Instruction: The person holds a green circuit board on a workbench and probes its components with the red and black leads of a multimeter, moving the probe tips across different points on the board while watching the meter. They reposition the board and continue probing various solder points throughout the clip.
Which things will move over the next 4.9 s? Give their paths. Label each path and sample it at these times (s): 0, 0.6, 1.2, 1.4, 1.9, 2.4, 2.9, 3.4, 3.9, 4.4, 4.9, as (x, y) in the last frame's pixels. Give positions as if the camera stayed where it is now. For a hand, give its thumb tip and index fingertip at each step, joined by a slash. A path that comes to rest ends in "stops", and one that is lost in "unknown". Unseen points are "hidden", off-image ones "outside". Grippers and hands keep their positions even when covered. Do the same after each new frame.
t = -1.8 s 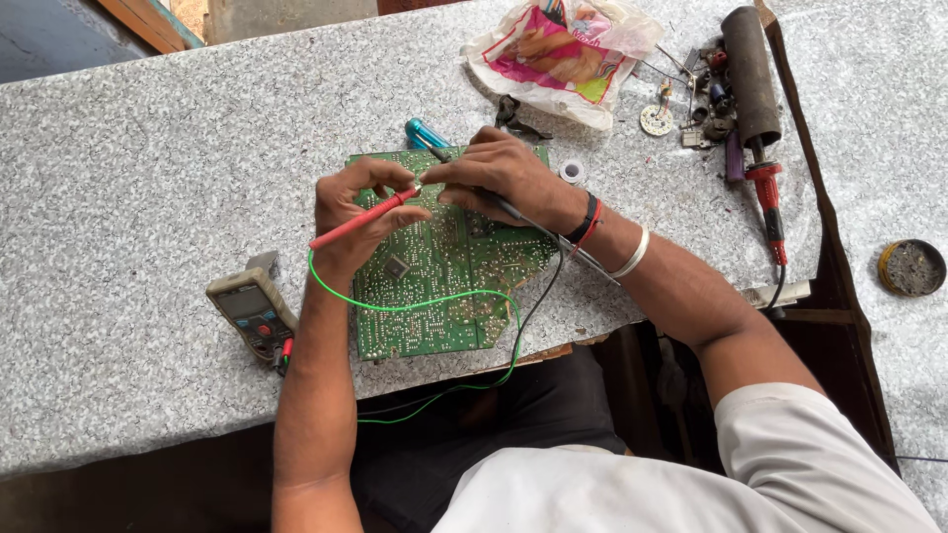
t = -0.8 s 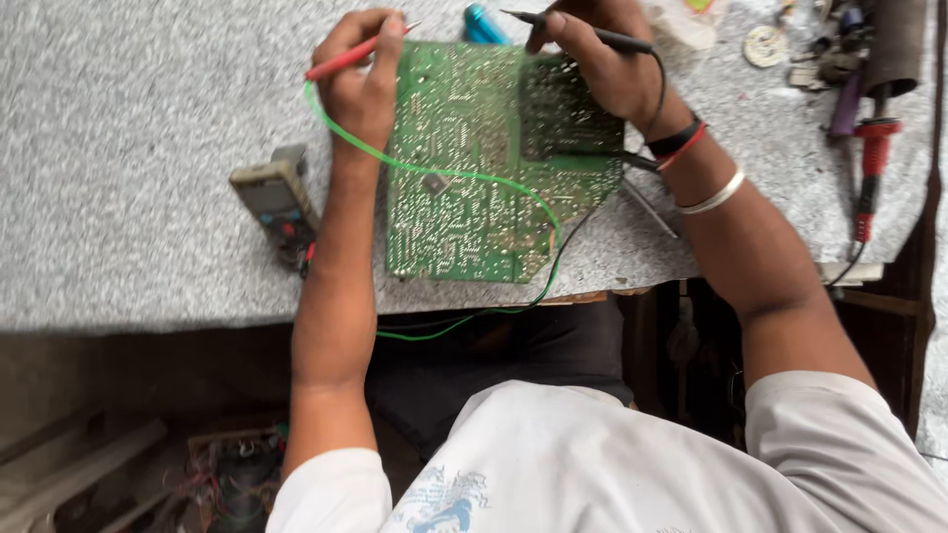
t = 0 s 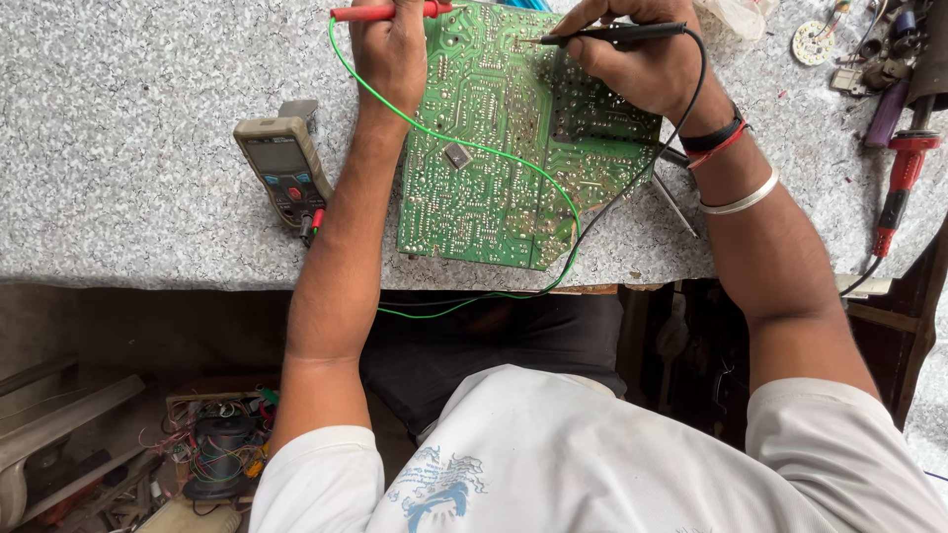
red multimeter probe: (390, 12) (388, 8) (381, 1) (380, 0) (381, 4) (377, 17) (378, 28) (384, 24) (390, 27) (386, 32) (386, 36)
black multimeter probe: (615, 34) (611, 26) (607, 21) (606, 21) (608, 22) (615, 41) (614, 49) (618, 51) (622, 56) (619, 64) (620, 67)
left hand: outside outside outside outside outside outside/(426, 2) outside/(429, 13) outside/(435, 12) outside/(439, 14) stops
right hand: (578, 48)/(568, 41) (582, 40)/(568, 33) (581, 37)/(569, 28) (577, 35)/(567, 27) (578, 44)/(565, 26) (579, 62)/(569, 40) (579, 70)/(567, 47) (582, 71)/(570, 47) (589, 74)/(576, 52) (587, 80)/(572, 56) (588, 82)/(571, 60)

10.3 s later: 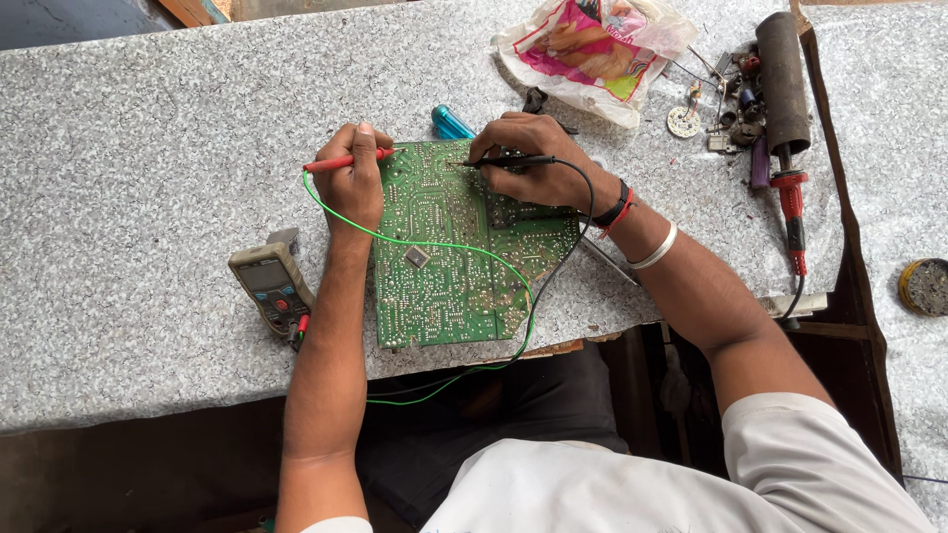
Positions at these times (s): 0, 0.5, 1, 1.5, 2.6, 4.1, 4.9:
red multimeter probe: (348, 160) (348, 159) (347, 161) (333, 165) (331, 166) (267, 170) (294, 173)
black multimeter probe: (510, 161) (511, 162) (510, 163) (502, 167) (499, 169) (459, 176) (468, 177)
left hand: (363, 123)/(385, 146) (363, 122)/(385, 146) (363, 124)/(384, 147) (354, 125)/(376, 148) (352, 126)/(373, 149) (291, 132)/(314, 153) (308, 125)/(340, 155)
right hand: (488, 173)/(477, 158) (488, 175)/(477, 158) (488, 175)/(478, 159) (484, 178)/(471, 162) (481, 180)/(466, 164) (439, 198)/(438, 177) (450, 194)/(435, 175)

